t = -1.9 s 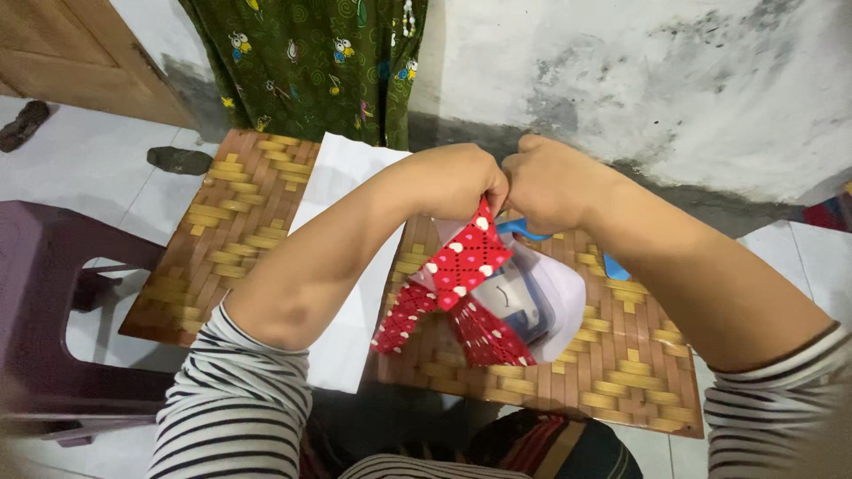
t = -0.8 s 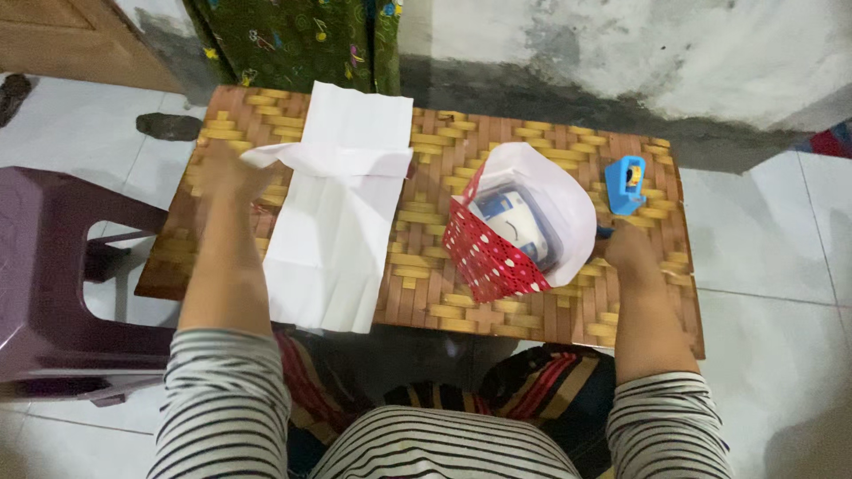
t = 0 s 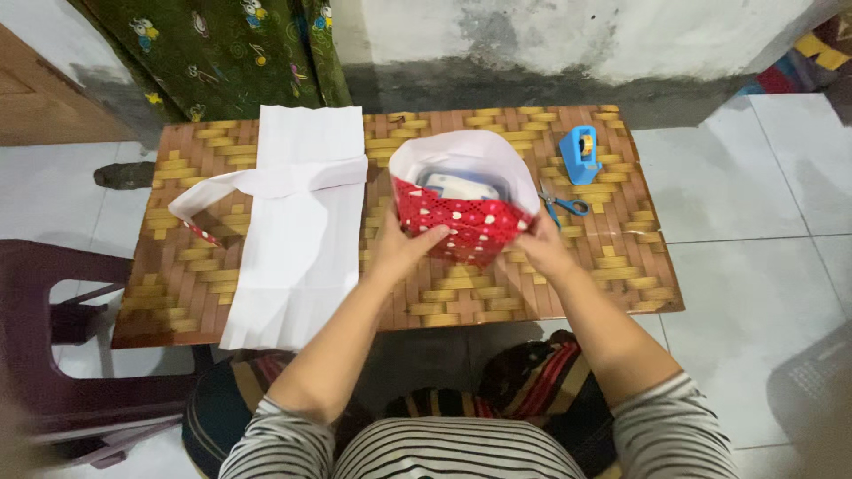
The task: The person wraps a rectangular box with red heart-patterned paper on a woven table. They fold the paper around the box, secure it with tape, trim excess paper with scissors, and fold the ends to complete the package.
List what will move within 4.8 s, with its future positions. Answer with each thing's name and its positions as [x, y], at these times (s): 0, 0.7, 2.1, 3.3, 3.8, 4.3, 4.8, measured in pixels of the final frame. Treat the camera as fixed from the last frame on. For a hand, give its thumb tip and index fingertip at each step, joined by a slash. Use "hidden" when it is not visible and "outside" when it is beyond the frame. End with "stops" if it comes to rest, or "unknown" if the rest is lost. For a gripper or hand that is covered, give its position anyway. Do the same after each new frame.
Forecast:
box in red heart-patterned wrapping paper: [462, 202] [466, 187] [452, 170] [437, 173] [434, 177] [450, 155] [453, 176]
left hand: [442, 230]/[413, 199] [452, 215]/[429, 178] [445, 199]/[440, 160] [429, 187]/[415, 173] [413, 173]/[409, 188] [449, 195]/[436, 161] [451, 217]/[467, 187]
right hand: [510, 235]/[508, 197] [480, 203]/[499, 169] [485, 195]/[477, 172] [470, 201]/[473, 177] [458, 204]/[458, 192] [464, 209]/[457, 184] [488, 208]/[483, 141]

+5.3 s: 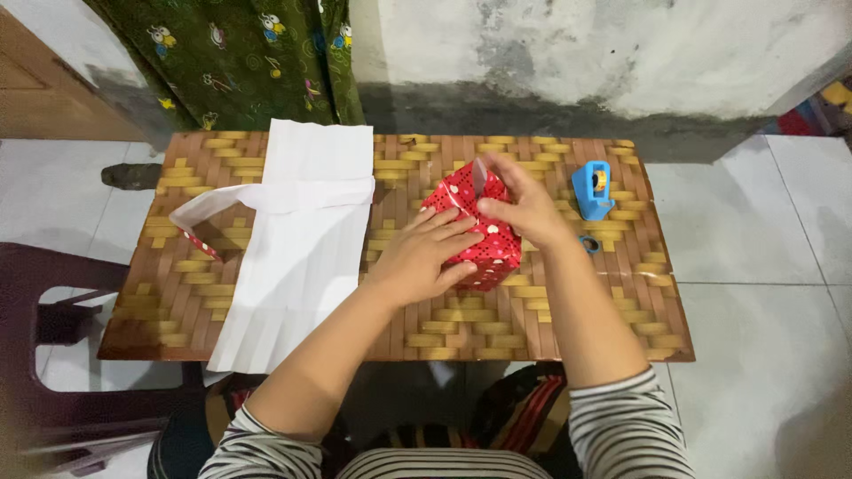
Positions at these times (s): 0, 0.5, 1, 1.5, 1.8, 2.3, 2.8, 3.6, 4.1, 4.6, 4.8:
right hand: [484, 205]/[489, 159] [485, 201]/[474, 185] [483, 209]/[467, 198] [475, 215]/[455, 177] [470, 211]/[452, 202] [476, 221]/[460, 183] [499, 207]/[489, 209] [514, 211]/[514, 212] [508, 208]/[504, 207] [492, 215]/[488, 172] [479, 210]/[467, 191]

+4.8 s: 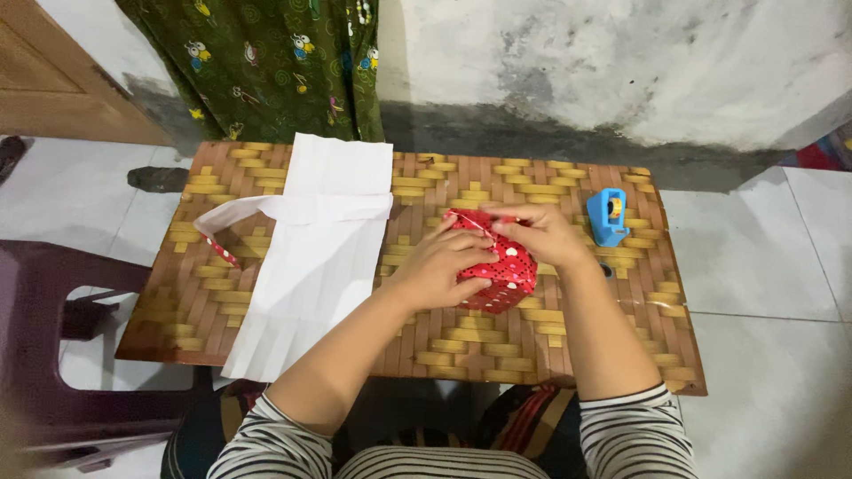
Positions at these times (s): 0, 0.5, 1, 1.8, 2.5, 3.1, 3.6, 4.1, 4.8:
left hand: [488, 286]/[494, 262] [488, 281]/[488, 257] [488, 280]/[482, 250] [488, 280]/[488, 265] [486, 261]/[485, 247] [486, 265]/[481, 233] [482, 268]/[480, 238] [486, 270]/[482, 218] [487, 272]/[495, 246]
right hand: [495, 229]/[484, 210] [499, 251]/[485, 237] [495, 288]/[489, 259] [639, 222]/[625, 229] [625, 222]/[617, 225] [611, 239]/[608, 243] [629, 224]/[625, 227] [520, 250]/[533, 236] [508, 255]/[528, 250]

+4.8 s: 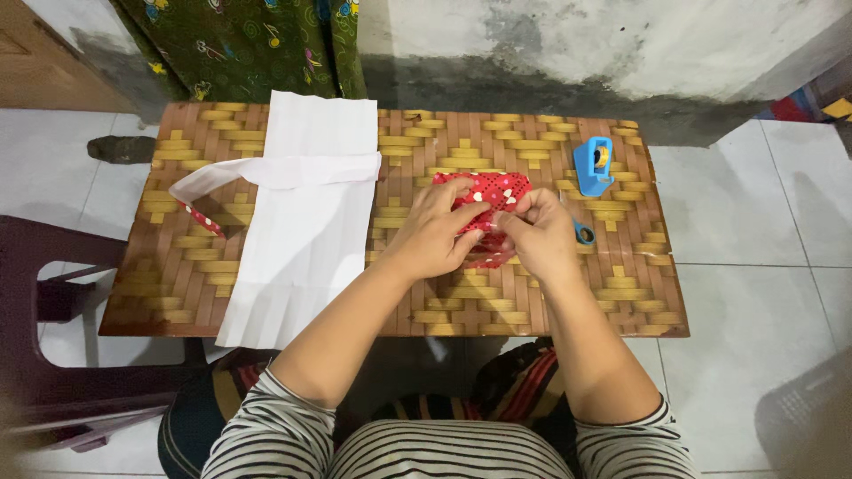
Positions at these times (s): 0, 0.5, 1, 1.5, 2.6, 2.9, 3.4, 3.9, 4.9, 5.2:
box in red heart-patterned wrapping paper: [485, 214] [486, 214] [485, 214] [487, 212] [474, 223] [477, 217] [454, 223] [467, 237] [478, 208] [496, 178]
left hand: [478, 234]/[485, 207] [477, 234]/[483, 207] [469, 239]/[481, 207] [462, 232]/[480, 201] [414, 203]/[434, 211] [412, 204]/[434, 199] [417, 246]/[393, 223] [434, 234]/[433, 216] [434, 209]/[429, 199] [356, 173]/[346, 148]
right hand: [499, 216]/[519, 210] [500, 219]/[513, 215] [498, 219]/[507, 216] [492, 224]/[514, 230] [499, 228]/[538, 182] [526, 226]/[532, 195] [521, 233]/[503, 204] [510, 210]/[523, 194] [506, 231]/[516, 211] [510, 216]/[561, 184]

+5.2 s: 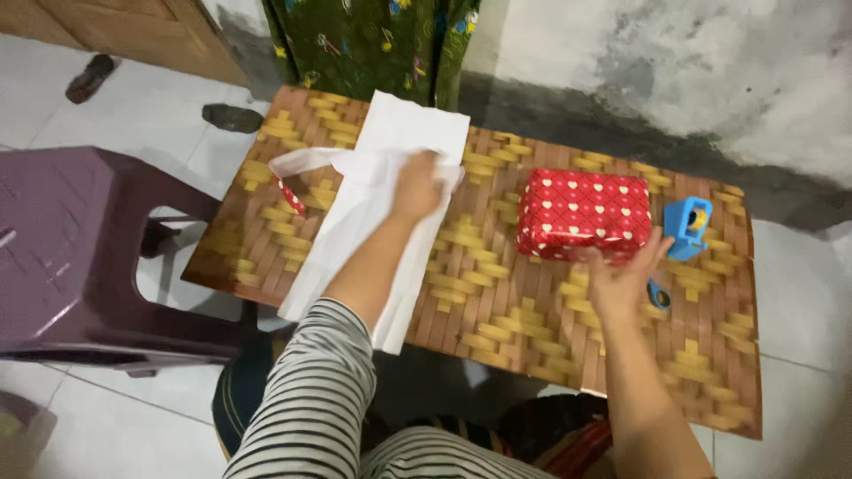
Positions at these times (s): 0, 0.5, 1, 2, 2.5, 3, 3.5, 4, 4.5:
box in red heart-patterned wrapping paper: [584, 214] [586, 207] [591, 194] stops
narrow strip of wrapping paper: [353, 162] [308, 144] [262, 147] [239, 185] [236, 213] stops
long sheet of heart paper with white back: [373, 220] [373, 220] [373, 220] [421, 197] [434, 196] [435, 191] stops
left hand: [442, 182]/[438, 156] [295, 159]/[283, 165] [286, 171]/[247, 156] [300, 263]/[286, 245] [385, 325]/[412, 256] [390, 300]/[404, 288] [390, 284]/[379, 279] [418, 310]/[438, 287] [427, 314]/[425, 281]
right hand: [590, 255]/[655, 234] [501, 243]/[520, 214] [534, 216]/[561, 185] [499, 216]/[500, 199] [481, 240]/[492, 217] [468, 314]/[466, 302] [476, 290]/[481, 286] [475, 287]/[467, 272] [453, 303]/[452, 279]

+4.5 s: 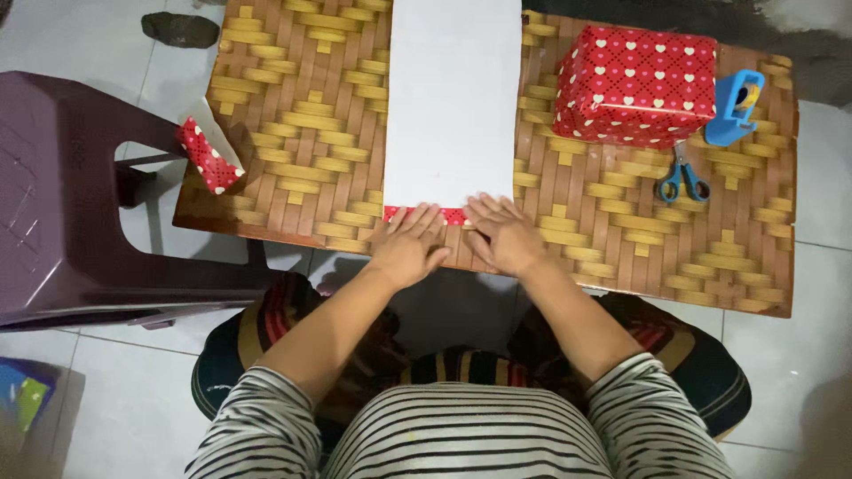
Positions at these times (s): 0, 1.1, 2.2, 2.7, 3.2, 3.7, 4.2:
long sheet of heart paper with white back: [453, 106] [359, 52] [486, 101] [489, 99] [490, 99] [490, 97] [494, 90]
left hand: [445, 250]/[439, 215] [376, 153]/[373, 134] [456, 229]/[458, 209] [447, 217]/[445, 214] [437, 198]/[432, 194] [444, 214]/[451, 201] [452, 207]/[450, 201]
right hand: [472, 236]/[469, 210] [441, 229]/[492, 177] [520, 228]/[508, 210] [508, 219]/[509, 216] [517, 205]/[526, 201] [526, 213]/[514, 208] [502, 221]/[503, 205]

